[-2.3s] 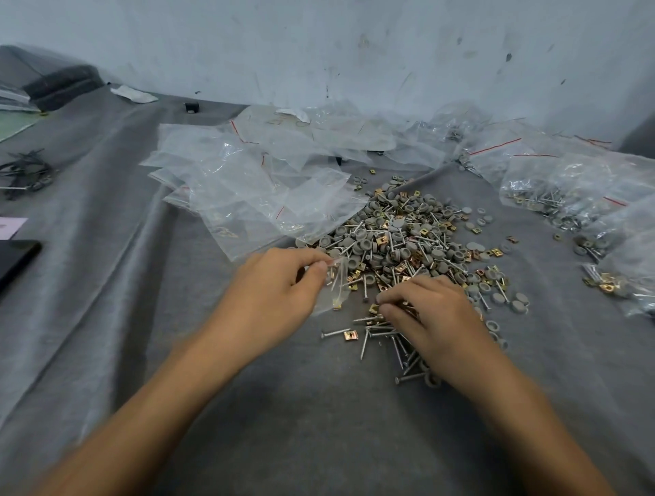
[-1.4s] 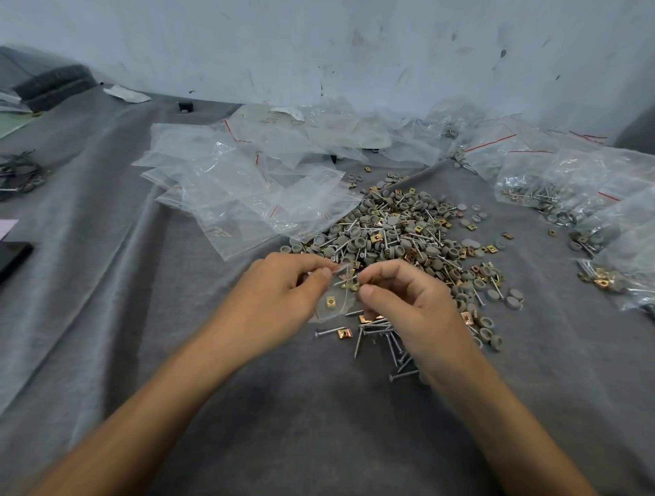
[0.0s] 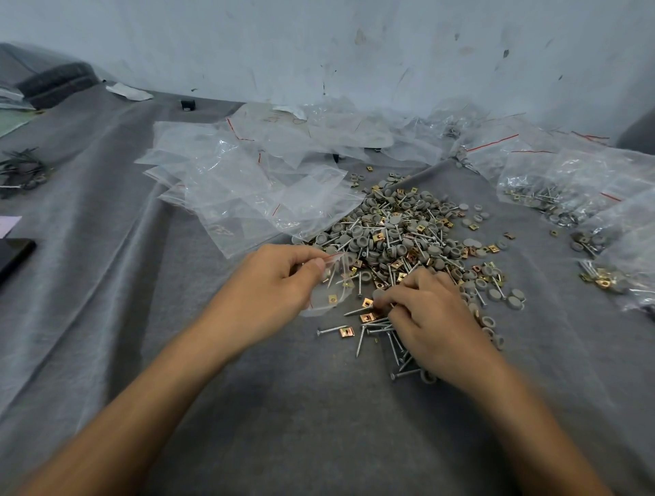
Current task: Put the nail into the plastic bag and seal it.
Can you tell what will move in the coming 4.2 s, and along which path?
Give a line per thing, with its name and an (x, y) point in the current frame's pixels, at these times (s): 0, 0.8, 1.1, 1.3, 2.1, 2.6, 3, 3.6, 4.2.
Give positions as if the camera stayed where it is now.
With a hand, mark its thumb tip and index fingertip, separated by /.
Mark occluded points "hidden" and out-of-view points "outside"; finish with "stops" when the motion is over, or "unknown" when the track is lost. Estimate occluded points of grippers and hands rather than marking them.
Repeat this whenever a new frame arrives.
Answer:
clear zip bag with red stripe: (325, 287) (326, 287) (326, 288) (327, 288) (338, 303) (331, 292) (323, 284) (333, 292) (323, 286)
square brass clip: (367, 303) (369, 316) (374, 318) (369, 312) (347, 286) hidden hidden hidden hidden
left hand: (320, 259)/(343, 256) (320, 259)/(338, 265) (319, 259)/(338, 264) (321, 259)/(337, 263) (335, 276)/(351, 278) (321, 264)/(340, 259) (312, 256)/(332, 251) (323, 267)/(341, 260) (314, 257)/(332, 251)
right hand: (388, 299)/(371, 298) (362, 316)/(363, 307) (366, 324)/(373, 315) (369, 326)/(377, 321) (360, 291)/(354, 279) (371, 288)/(369, 279) (364, 328)/(375, 327) (381, 286)/(377, 287) (353, 310)/(355, 313)

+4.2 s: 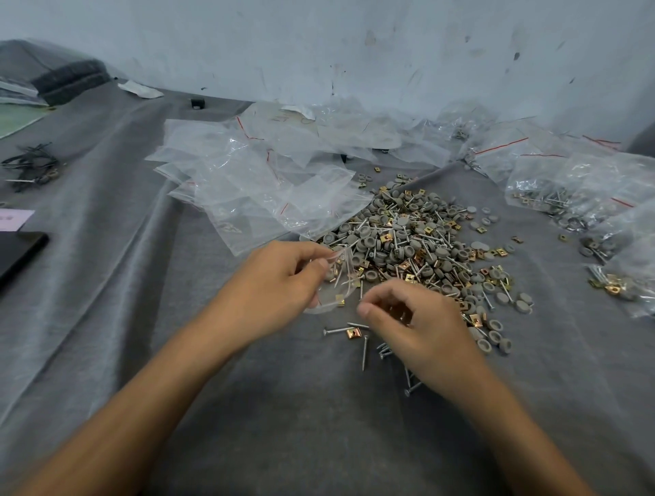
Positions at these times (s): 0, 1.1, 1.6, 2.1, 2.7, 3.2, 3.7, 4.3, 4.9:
clear zip bag with red stripe: (331, 285) (338, 297) (286, 270) (291, 270) (320, 280) (339, 301) (331, 288) (340, 297) (333, 288)
silver nail: (337, 330) (337, 330) (337, 330) (345, 330) (372, 288) hidden hidden hidden hidden
silver nail: (359, 325) (359, 325) (359, 325) (359, 325) (359, 325) (359, 325) (366, 331) (364, 284) hidden
left hand: (323, 256)/(341, 251) (329, 270)/(348, 267) (287, 236)/(309, 236) (290, 238)/(313, 240) (314, 253)/(334, 255) (337, 274)/(356, 278) (328, 263)/(345, 264) (335, 273)/(352, 274) (326, 263)/(346, 261)
right hand: (360, 310)/(363, 313) (371, 293)/(363, 287) (353, 336)/(339, 305) (352, 328)/(355, 332) (380, 294)/(381, 303) (368, 298)/(361, 281) (364, 339)/(371, 336) (376, 293)/(371, 295) (390, 343)/(368, 327)

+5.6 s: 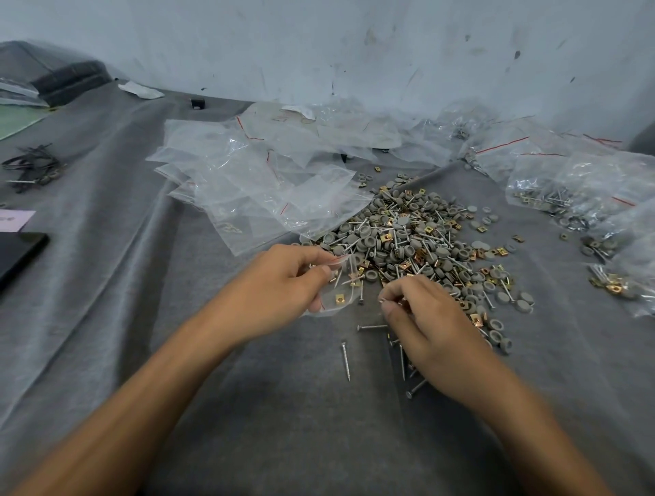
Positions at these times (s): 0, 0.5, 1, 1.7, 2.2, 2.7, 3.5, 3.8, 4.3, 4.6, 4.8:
clear zip bag with red stripe: (334, 287) (335, 291) (335, 296) (334, 290) (328, 284) (276, 265) (329, 281) (338, 294) (340, 294) (344, 304) (341, 301)
silver nail: (383, 301) (390, 293) (362, 288) hidden hidden hidden hidden hidden hidden hidden hidden
silver nail: (372, 327) (372, 327) (372, 327) (372, 327) (366, 328) (379, 288) (390, 273) (369, 281) (351, 290) hidden hidden
left hand: (327, 263)/(346, 261) (330, 264)/(348, 262) (336, 272)/(354, 278) (329, 264)/(349, 266) (321, 259)/(340, 255) (264, 218)/(282, 223) (321, 261)/(342, 261) (330, 273)/(355, 269) (333, 271)/(358, 266) (341, 277)/(363, 280) (362, 280)/(367, 272)
right hand: (383, 303)/(381, 310) (394, 285)/(392, 286) (373, 282)/(367, 278) (376, 288)/(369, 276) (371, 330)/(366, 326) (393, 292)/(386, 299) (404, 277)/(398, 270) (381, 287)/(375, 280) (366, 295)/(359, 279) (388, 308)/(355, 290) (364, 302)/(357, 285)

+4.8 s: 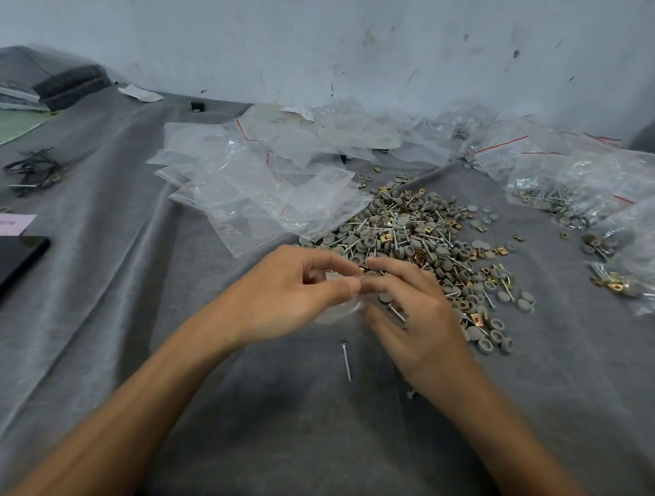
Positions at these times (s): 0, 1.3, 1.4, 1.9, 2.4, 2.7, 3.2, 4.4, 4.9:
clear zip bag with red stripe: (341, 302) (375, 234) (379, 230) (383, 265) (393, 281) (395, 257) (370, 229) (646, 248) outside
left hand: (362, 280)/(367, 272) (369, 179)/(366, 180) (361, 178)/(366, 174) (392, 202)/(395, 202) (413, 213)/(415, 210) (406, 199)/(406, 206) (341, 154)/(346, 166) unknown
right hand: (364, 302)/(356, 285) (419, 197)/(423, 198) (431, 191)/(431, 192) (392, 217)/(395, 216) (411, 223)/(421, 228) (440, 224)/(447, 233) (491, 217)/(499, 230) outside/(641, 252) outside

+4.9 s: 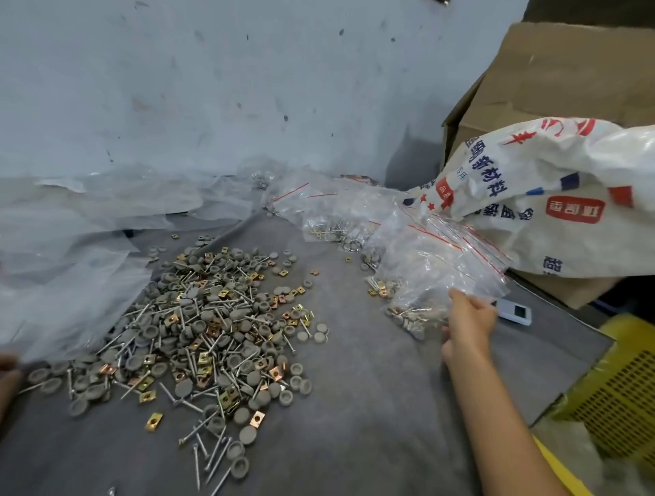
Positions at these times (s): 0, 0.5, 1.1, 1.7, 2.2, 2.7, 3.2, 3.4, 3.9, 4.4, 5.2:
clear zip bag with red stripe: (438, 281) (401, 289) stops
clear zip bag with red stripe: (77, 307) (70, 303) (99, 372) (129, 385) (128, 396) (50, 380) (70, 380) (60, 383) (60, 379) (80, 377) (107, 377)
right hand: (453, 291)/(463, 295) (269, 302)/(263, 287) (131, 390)/(122, 389) (118, 424)/(119, 411) (128, 406)/(142, 400) (219, 314)/(233, 289) (130, 388)/(111, 340) (147, 385)/(149, 371) (162, 418)/(143, 428) (122, 401)/(107, 367) (211, 317)/(202, 315)

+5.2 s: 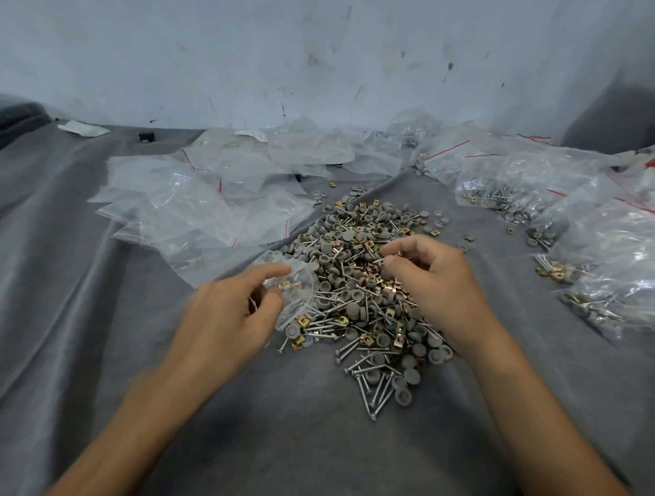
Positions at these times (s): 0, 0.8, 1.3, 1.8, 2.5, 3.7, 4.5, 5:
clear zip bag with red stripe: (287, 289) (299, 297) (278, 273) (275, 272) (276, 273) (306, 297) (301, 292) (301, 291)
round grey cap: (389, 262) (311, 296) hidden hidden hidden hidden hidden hidden
silver nail: hidden hidden hidden hidden (339, 303) (319, 289) hidden hidden
left hand: (276, 286)/(295, 268) (297, 293)/(314, 276) (262, 270)/(278, 251) (256, 269)/(275, 246) (258, 271)/(276, 247) (293, 290)/(311, 270) (288, 287)/(304, 266) (287, 286)/(303, 265)
right hand: (386, 256)/(380, 252) (308, 294)/(317, 286) (319, 324)/(322, 310) (316, 326)/(330, 315) (334, 305)/(344, 310) (337, 281)/(321, 282) (338, 276)/(326, 272) (338, 276)/(322, 261)

